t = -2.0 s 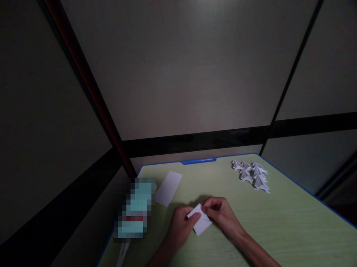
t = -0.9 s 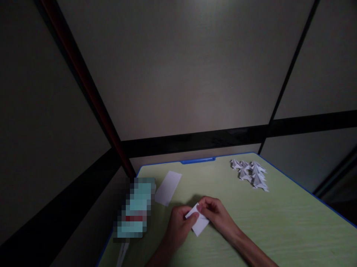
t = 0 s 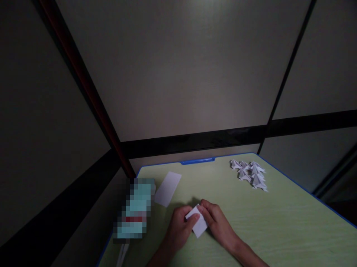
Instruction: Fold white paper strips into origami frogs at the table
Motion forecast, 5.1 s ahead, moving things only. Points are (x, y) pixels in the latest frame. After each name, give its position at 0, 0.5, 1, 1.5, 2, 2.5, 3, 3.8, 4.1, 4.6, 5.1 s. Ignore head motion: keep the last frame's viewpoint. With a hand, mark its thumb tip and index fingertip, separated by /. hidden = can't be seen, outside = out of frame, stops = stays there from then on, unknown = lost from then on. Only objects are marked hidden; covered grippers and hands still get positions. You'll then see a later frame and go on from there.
folded white origami paper: (197, 221) (195, 218) (198, 216) (195, 206) (195, 211) (194, 210) stops
left hand: (201, 214)/(196, 223) (197, 214)/(194, 219) (199, 210)/(195, 218) (197, 209)/(196, 212) (196, 207)/(199, 211) (196, 207)/(200, 210) (197, 207)/(199, 209) (197, 210)/(200, 210) stops
right hand: (197, 205)/(202, 218) (192, 221)/(199, 223) (199, 205)/(203, 199) (198, 209)/(205, 198) (198, 207)/(201, 204) (197, 208)/(204, 203) (198, 209)/(204, 207) (198, 218)/(201, 221) (199, 212)/(201, 218) (200, 209)/(198, 213) (200, 212)/(197, 214)

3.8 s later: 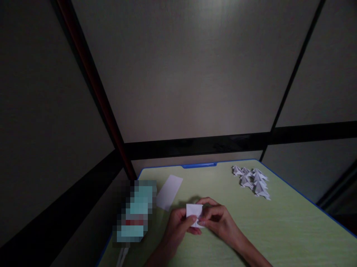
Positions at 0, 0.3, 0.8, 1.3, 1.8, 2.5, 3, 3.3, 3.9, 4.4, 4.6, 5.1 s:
folded white origami paper: (195, 216) (194, 215) (195, 215) (194, 214) (194, 216) (192, 213) (191, 212) (190, 212) (189, 211) (191, 213) stops
right hand: (200, 223)/(203, 226) (200, 217)/(203, 224) (201, 214)/(199, 218) (202, 217)/(199, 219) (201, 218)/(200, 221) (201, 213)/(201, 221) (199, 215)/(200, 223) (197, 220)/(198, 221) (197, 220)/(197, 213) (197, 221)/(199, 219) (199, 219)/(203, 223) (201, 213)/(204, 223)

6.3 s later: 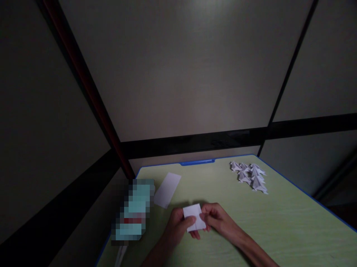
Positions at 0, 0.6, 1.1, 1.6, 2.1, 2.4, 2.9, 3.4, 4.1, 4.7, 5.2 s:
left hand: (198, 217)/(202, 223) (195, 213)/(198, 217) (193, 211)/(196, 213) (195, 212)/(193, 215) (198, 212)/(196, 220) (198, 213)/(197, 221) (200, 214)/(199, 221) (200, 214)/(199, 221) (198, 211)/(196, 221) (196, 213)/(196, 218) (195, 213)/(195, 217)
right hand: (199, 214)/(206, 226) (198, 214)/(201, 214) (200, 213)/(199, 205) (200, 218)/(195, 220) (198, 210)/(199, 215) stops

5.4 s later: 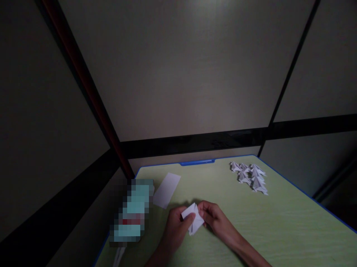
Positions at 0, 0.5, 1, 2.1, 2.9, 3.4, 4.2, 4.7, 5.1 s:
folded white origami paper: (192, 219) (196, 222) (193, 215) (192, 211) (192, 211) (187, 208) (186, 209) (188, 210) (189, 212)
left hand: (195, 214)/(195, 218) (198, 216)/(197, 222) (196, 214)/(196, 213) (196, 212)/(198, 214) (192, 210)/(195, 211) (192, 207)/(193, 210) (192, 207)/(192, 211) (193, 209)/(193, 214) (194, 212)/(194, 216)
right hand: (196, 209)/(198, 218) (195, 211)/(204, 218) (198, 207)/(204, 220) (195, 213)/(196, 208) (198, 215)/(196, 218) (196, 216)/(198, 215) (196, 216)/(199, 215) (195, 212)/(197, 218) (193, 214)/(199, 220)

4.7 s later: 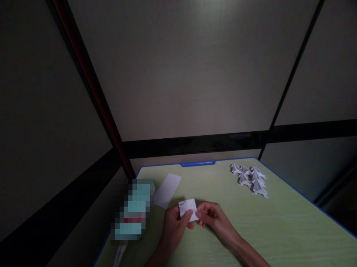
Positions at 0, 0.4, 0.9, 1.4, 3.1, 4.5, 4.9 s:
folded white origami paper: (189, 211) (189, 212) (191, 215) (191, 216) (189, 213) (190, 216) (191, 218)
right hand: (195, 213)/(197, 218) (194, 214)/(200, 220) (197, 213)/(201, 222) (193, 221)/(193, 225) (199, 213)/(197, 205) (198, 215)/(196, 216) (198, 215)/(197, 219)

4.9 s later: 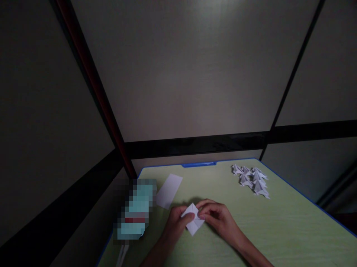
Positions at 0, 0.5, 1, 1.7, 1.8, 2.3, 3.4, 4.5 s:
folded white origami paper: (192, 219) (198, 224) (198, 221) (196, 222) (196, 223) (195, 221) (193, 216) (194, 214)
left hand: (194, 215)/(196, 218) (197, 219)/(199, 225) (198, 216)/(200, 222) (200, 218)/(200, 223) (201, 218)/(201, 224) (200, 215)/(199, 224) (196, 211)/(197, 217) (197, 215)/(199, 215)
right hand: (200, 216)/(199, 220) (200, 215)/(202, 220) (199, 212)/(204, 218) (199, 211)/(203, 217) (199, 210)/(204, 217) (198, 213)/(203, 216) (202, 209)/(205, 213) (200, 217)/(202, 223)

